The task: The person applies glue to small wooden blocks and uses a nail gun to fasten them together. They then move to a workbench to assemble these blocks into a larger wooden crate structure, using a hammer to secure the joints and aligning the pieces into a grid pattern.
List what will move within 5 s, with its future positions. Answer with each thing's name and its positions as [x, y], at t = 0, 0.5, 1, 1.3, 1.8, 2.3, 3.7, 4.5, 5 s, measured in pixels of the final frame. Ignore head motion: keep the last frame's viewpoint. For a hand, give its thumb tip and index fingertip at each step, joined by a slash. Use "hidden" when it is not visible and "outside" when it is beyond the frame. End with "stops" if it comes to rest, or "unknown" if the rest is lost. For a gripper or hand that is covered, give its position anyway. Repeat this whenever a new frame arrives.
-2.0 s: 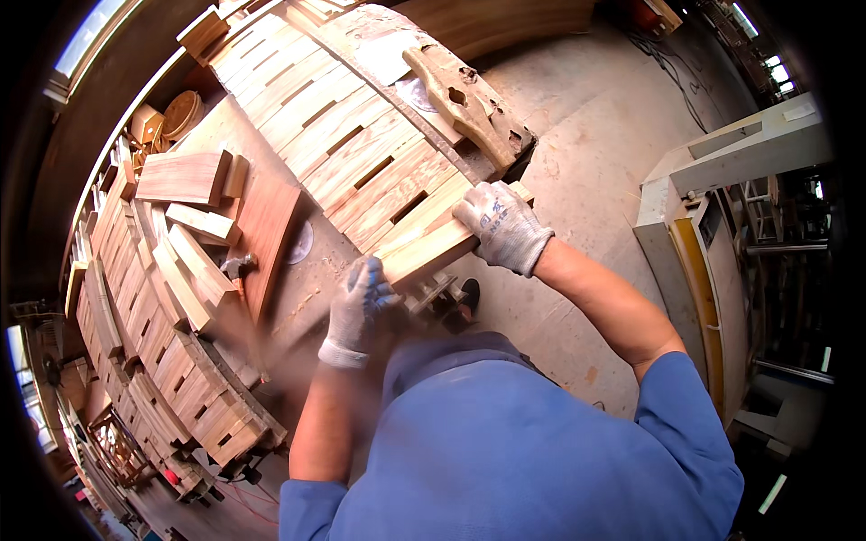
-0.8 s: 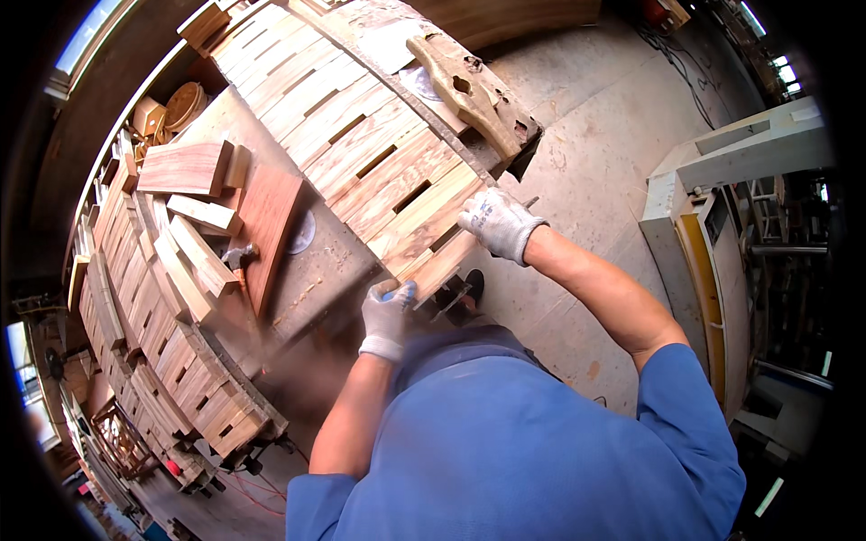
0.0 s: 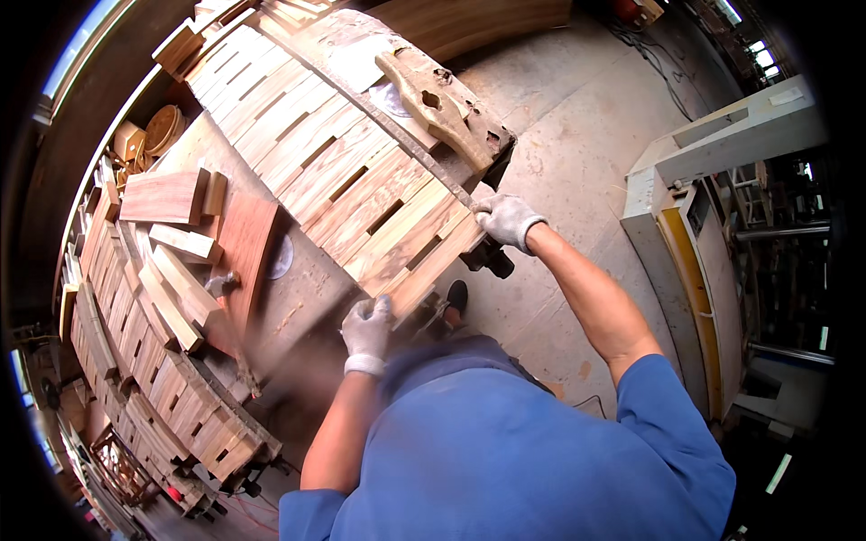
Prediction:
wooden wrench with center hole: [433, 104] [433, 104] [433, 104] [433, 104] [431, 102] [447, 94] [426, 195] [362, 157] [362, 157]
left hand: [385, 298]/[383, 308] [384, 299]/[384, 302] [380, 300]/[379, 305] [379, 292]/[359, 277] [424, 263]/[392, 210] [423, 260]/[394, 208] [410, 260]/[393, 203] [420, 260]/[399, 202] unknown
right hand: [481, 217]/[477, 216] [485, 218]/[480, 214] [482, 216]/[477, 212] [496, 183]/[498, 176] [462, 166]/[477, 148] [473, 163]/[484, 151] [433, 277]/[465, 228] [452, 319]/[442, 323] [419, 329]/[440, 311]

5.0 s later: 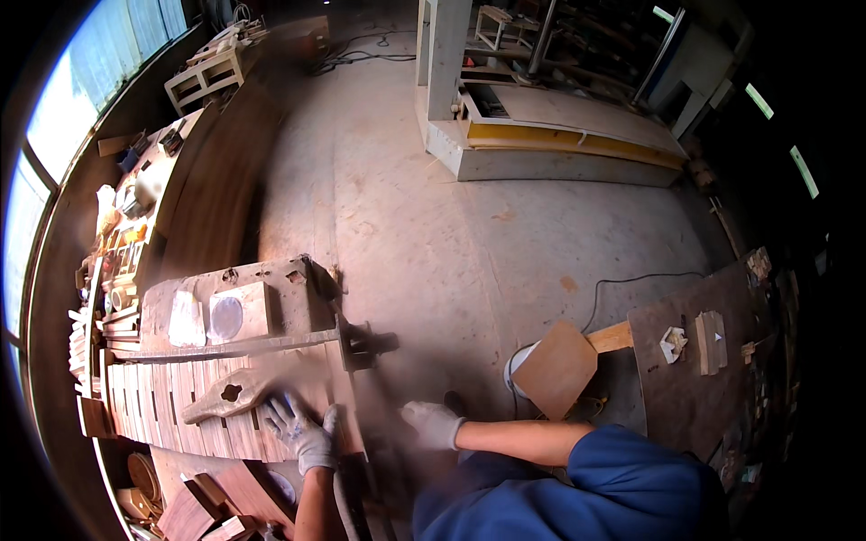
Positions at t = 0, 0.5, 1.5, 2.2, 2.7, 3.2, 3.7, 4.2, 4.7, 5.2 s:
right hand: [404, 434]/[402, 408] [404, 417]/[404, 414] [415, 428]/[413, 423] [420, 433]/[412, 423] [421, 421]/[412, 406] [422, 424]/[413, 420] [428, 430]/[419, 424] [418, 422]/[409, 402] [429, 433]/[417, 419] [426, 423]/[424, 417]

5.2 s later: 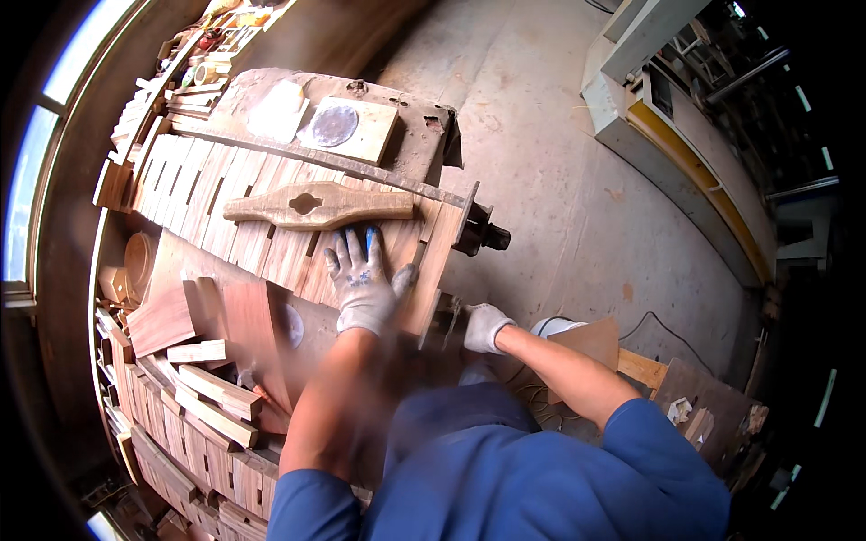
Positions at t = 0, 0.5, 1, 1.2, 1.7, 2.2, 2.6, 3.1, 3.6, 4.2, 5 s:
right hand: [471, 335]/[470, 328] [471, 325]/[478, 306] [487, 249]/[493, 234] [491, 263]/[491, 256] [498, 230]/[493, 242] [494, 247]/[500, 236] [496, 239]/[504, 229] [504, 222]/[498, 241] [508, 224]/[503, 228] [509, 230]/[507, 209] [494, 240]/[497, 235]

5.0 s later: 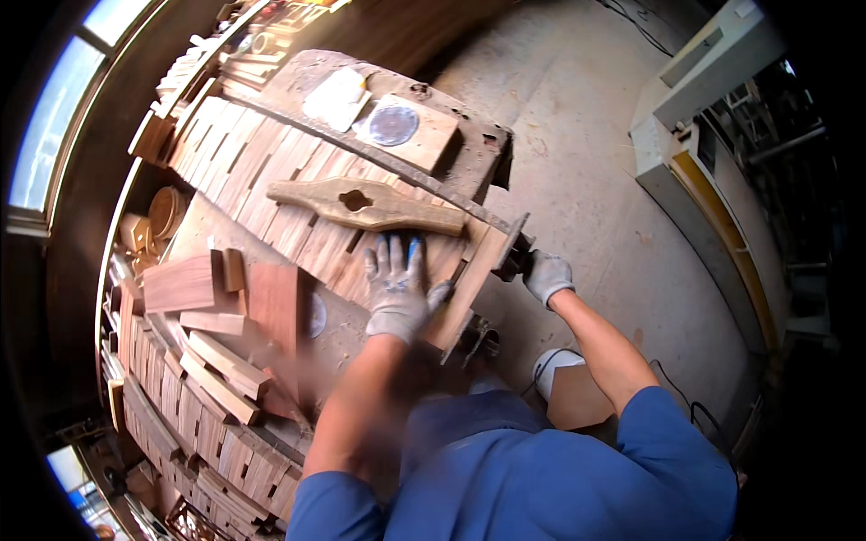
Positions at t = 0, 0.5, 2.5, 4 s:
wooden wrench with center hole: [360, 203] [360, 203] [510, 374] [487, 361]
right hand: [528, 269]/[532, 264] [525, 288]/[529, 285] [509, 369]/[498, 376] [502, 358]/[505, 335]

